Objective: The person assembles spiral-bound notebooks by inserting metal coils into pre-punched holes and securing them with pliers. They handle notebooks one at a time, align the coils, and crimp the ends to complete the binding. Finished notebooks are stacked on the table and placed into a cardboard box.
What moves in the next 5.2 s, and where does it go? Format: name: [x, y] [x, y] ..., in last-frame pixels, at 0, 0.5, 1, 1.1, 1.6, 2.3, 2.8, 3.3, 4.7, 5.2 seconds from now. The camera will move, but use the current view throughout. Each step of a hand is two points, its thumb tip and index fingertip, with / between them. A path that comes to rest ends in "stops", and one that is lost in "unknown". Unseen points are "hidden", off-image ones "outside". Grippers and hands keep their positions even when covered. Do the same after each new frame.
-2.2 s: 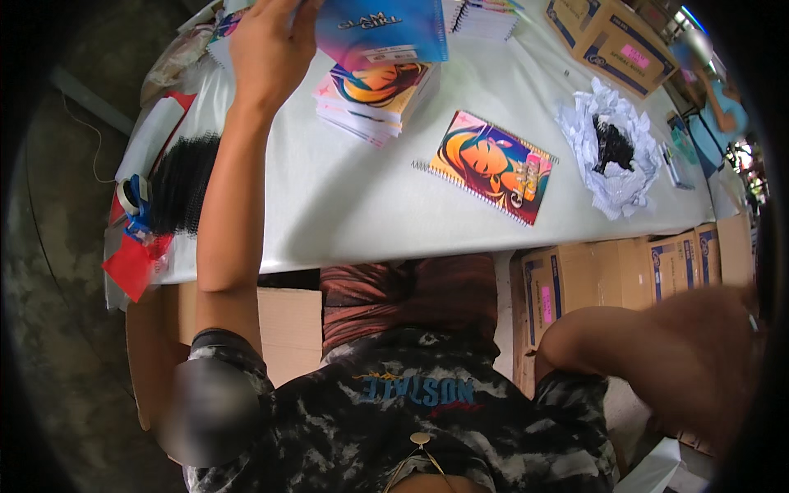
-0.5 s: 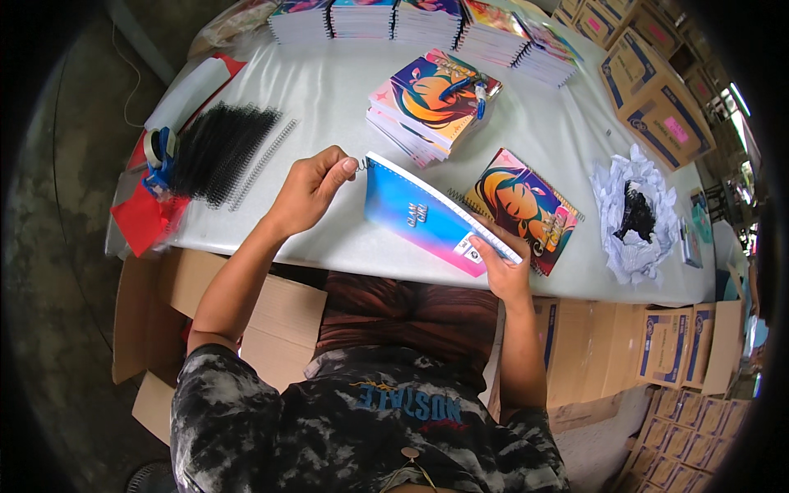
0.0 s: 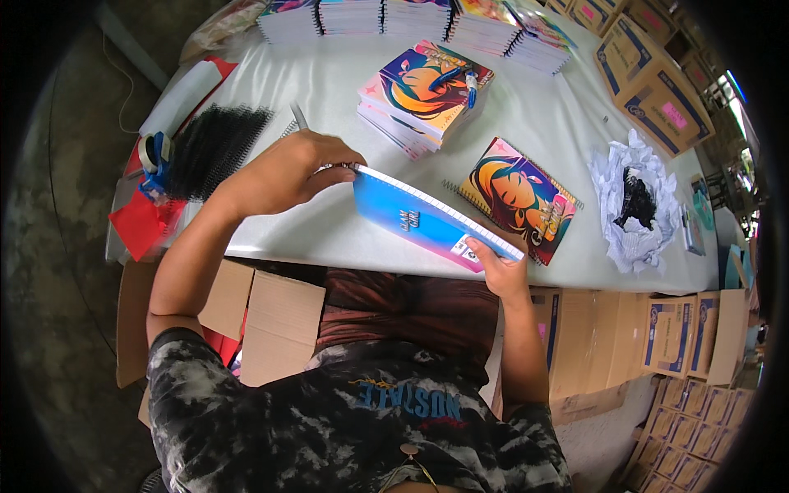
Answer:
Glam Girl notebook with blue back: [425, 222] [423, 227] [416, 233] [418, 237] [416, 243] [421, 251] [415, 233] [398, 257] [483, 283] [492, 250]
black spiral coil: [318, 160] [297, 126] [319, 147] [307, 133] [314, 154] [330, 174] [348, 171] [277, 168] [506, 222] [520, 237]
left hand: [346, 188]/[352, 167] [333, 194]/[346, 167] [376, 280]/[369, 191] [370, 273]/[348, 182] [385, 278]/[366, 190] [392, 263]/[371, 207] [408, 283]/[411, 222] [392, 270]/[406, 208] [467, 208]/[476, 198] [503, 210]/[512, 196]
right hand: [470, 244]/[465, 223] [460, 248]/[456, 225] [451, 256]/[449, 233] [456, 258]/[456, 238] [442, 264]/[447, 242] [442, 268]/[446, 247] [437, 257]/[441, 233] [407, 265]/[409, 238] [525, 230]/[507, 219] [500, 239]/[518, 229]

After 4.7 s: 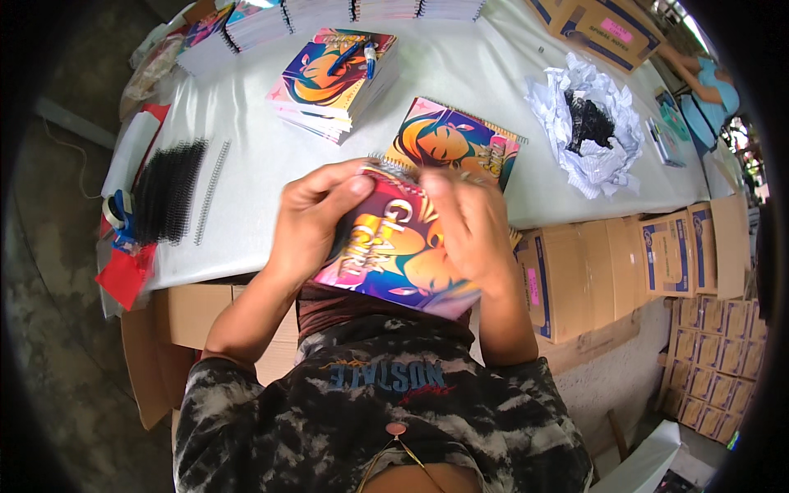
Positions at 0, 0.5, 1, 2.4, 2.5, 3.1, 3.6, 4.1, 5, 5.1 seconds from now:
Glam Girl notebook with blue back: [404, 246] [413, 210] [448, 141] [454, 146] [455, 147] [446, 149] stops
black spiral coil: [413, 180] [454, 181] [422, 171] [438, 172] [439, 174] [400, 177] stops
Glam Girl notebook with blue back: [330, 71] [330, 71] [330, 71] [330, 71] [330, 71] [330, 75] [343, 187] [351, 200] [353, 187] [352, 186]
black spiral coil: [211, 191] [211, 191] [211, 191] [211, 191] [211, 191] [211, 191] [211, 191] [212, 162] [236, 216] [234, 219]
left hand: [362, 179]/[373, 166] [406, 169]/[411, 152] [419, 173]/[398, 125] [404, 173]/[392, 148] [408, 174]/[393, 149] [312, 114]/[315, 98] [249, 186]/[252, 168] [213, 163]/[203, 160] [253, 147]/[251, 174] [253, 143]/[252, 166]
right hand: [426, 183]/[414, 176] [421, 198]/[437, 183] [451, 192]/[484, 160] [474, 209]/[501, 189] [475, 208]/[501, 187] [489, 203]/[507, 183] [403, 195]/[405, 157] [389, 210]/[382, 191] [396, 196]/[382, 174] [400, 198]/[383, 177]

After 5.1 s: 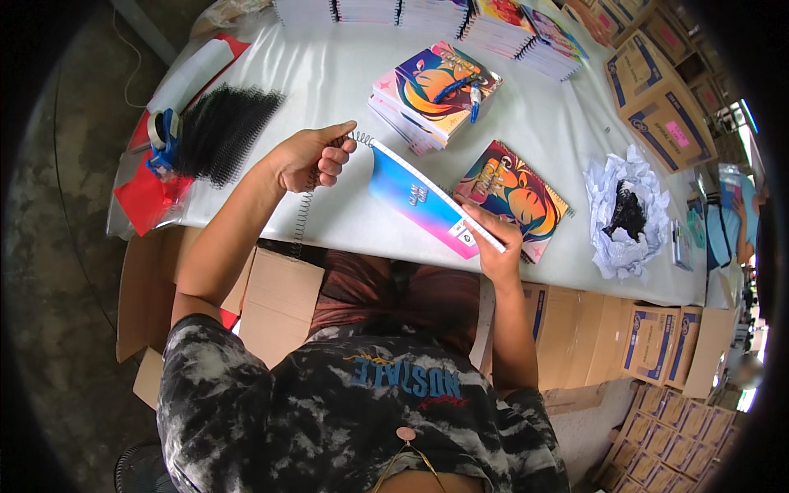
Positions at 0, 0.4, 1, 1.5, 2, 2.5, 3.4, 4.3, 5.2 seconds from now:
Glam Girl notebook with blue back: [427, 201] [430, 204] [420, 217] [390, 229] [399, 237] [405, 239] [413, 231] [378, 212] [347, 223]
black spiral coil: [311, 191] [294, 143] [275, 151] [276, 165] [311, 152] [327, 155] [323, 135] [342, 170] [325, 216]
left hand: [351, 124]/[345, 146] [363, 164]/[369, 146] [367, 171]/[382, 137] [367, 214]/[322, 133] [358, 215]/[276, 123] [369, 287]/[385, 219] [414, 215]/[386, 175] [397, 322]/[422, 255] [458, 34]/[471, 7]
right hand: [467, 229]/[464, 206] [464, 229]/[464, 210] [456, 239]/[453, 217] [424, 255]/[425, 236] [422, 256]/[427, 236] [424, 254]/[430, 235] [429, 240]/[427, 216] [415, 244]/[416, 219] [367, 254]/[359, 231]

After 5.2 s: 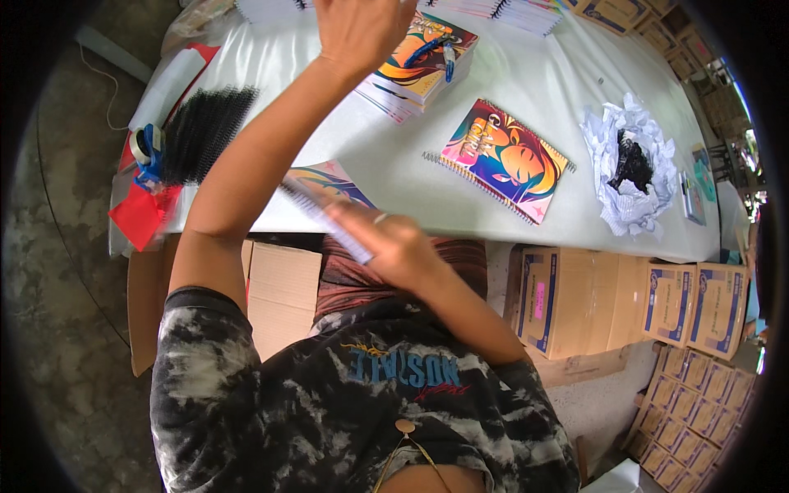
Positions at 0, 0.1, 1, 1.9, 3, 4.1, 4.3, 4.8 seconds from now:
Glam Girl notebook with blue back: [327, 203] [376, 185] [380, 197] [372, 145] [550, 102] [510, 155] stops
black spiral coil: [302, 200] [335, 150] [324, 149] [374, 136] [524, 160] [483, 183] stops
Glam Girl notebook with blue back: [422, 59] [422, 59] [422, 59] [422, 59] [422, 59] [412, 56] [402, 57] [389, 20]
left hand: outside [412, 24]/outside [396, 217]/[380, 150] [418, 275]/[396, 193] [469, 112]/[442, 79] [373, 91]/[387, 73] [376, 67]/[380, 60] [324, 12]/outside
right hand: [351, 233]/[338, 210] [400, 207]/[394, 173] [403, 210]/[391, 182] [393, 201]/[407, 154] [591, 180]/[606, 175] [507, 212]/[539, 194] [494, 203]/[520, 180] [461, 176]/[480, 146]

